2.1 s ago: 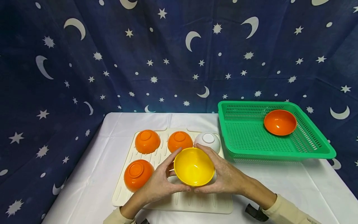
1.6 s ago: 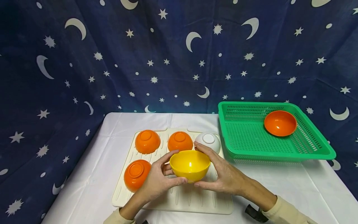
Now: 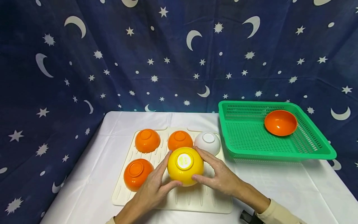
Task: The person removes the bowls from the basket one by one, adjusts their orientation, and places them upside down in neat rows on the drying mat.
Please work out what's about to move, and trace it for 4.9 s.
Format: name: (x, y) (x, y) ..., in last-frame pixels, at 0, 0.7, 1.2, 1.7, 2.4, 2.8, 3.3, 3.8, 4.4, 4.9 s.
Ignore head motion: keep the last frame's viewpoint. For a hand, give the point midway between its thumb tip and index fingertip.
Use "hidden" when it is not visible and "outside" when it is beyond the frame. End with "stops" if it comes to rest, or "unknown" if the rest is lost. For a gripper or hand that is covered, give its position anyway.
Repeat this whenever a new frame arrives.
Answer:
yellow bowl: (185, 166) (181, 170) (179, 175) stops
left hand: (177, 167) (173, 171) (172, 176) (172, 176) (172, 175) (171, 172) (142, 165) (123, 163) (126, 166) (125, 166)
right hand: (193, 163) (188, 167) (187, 172) (188, 173) (189, 171) (195, 168) (205, 170) (217, 172) (247, 142) (266, 130)

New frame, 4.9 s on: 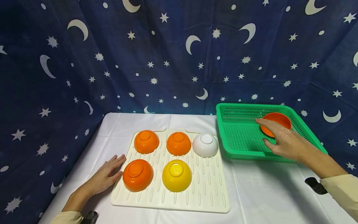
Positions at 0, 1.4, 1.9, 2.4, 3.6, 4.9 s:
orange bowl: (276, 124) hidden hidden (268, 125) (269, 122) (255, 132)

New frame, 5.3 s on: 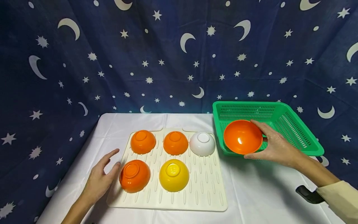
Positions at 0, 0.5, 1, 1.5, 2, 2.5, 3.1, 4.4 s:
orange bowl: (243, 137) (234, 143) (219, 154) (208, 167) (208, 169) (206, 163) (209, 174) (207, 176)
left hand: (120, 157) (152, 163) (186, 165) (198, 166) (198, 168) (197, 165) (205, 177) (203, 177)
right hand: (249, 139) (240, 144) (226, 156) (216, 168) (218, 171) (222, 171) (215, 177) (214, 177)

